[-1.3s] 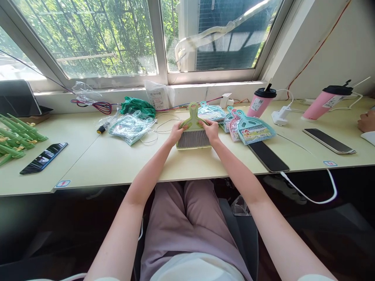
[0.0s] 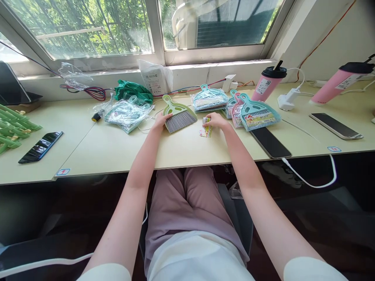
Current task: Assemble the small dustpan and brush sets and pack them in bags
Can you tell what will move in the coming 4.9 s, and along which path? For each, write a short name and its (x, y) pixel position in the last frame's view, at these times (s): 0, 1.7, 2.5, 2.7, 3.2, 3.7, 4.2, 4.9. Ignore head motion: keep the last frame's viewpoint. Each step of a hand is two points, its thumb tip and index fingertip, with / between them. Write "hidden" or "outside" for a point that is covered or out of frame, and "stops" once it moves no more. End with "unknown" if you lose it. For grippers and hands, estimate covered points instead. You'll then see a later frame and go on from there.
green dustpan and brush set: (178, 116) (189, 109) (188, 108) (188, 109) (186, 106) (188, 108) (195, 103) (195, 106)
colorful paper label: hidden (193, 119) (194, 115) (195, 115) (193, 114) (194, 115) (200, 109) (200, 112)
clear plastic bag: (130, 112) (130, 112) (130, 112) (130, 112) (130, 112) (130, 112) (130, 112) (144, 109)
left hand: (175, 114)/(172, 111) (188, 118)/(183, 107) (189, 117)/(180, 103) (188, 117)/(179, 103) (187, 117)/(177, 105) unknown

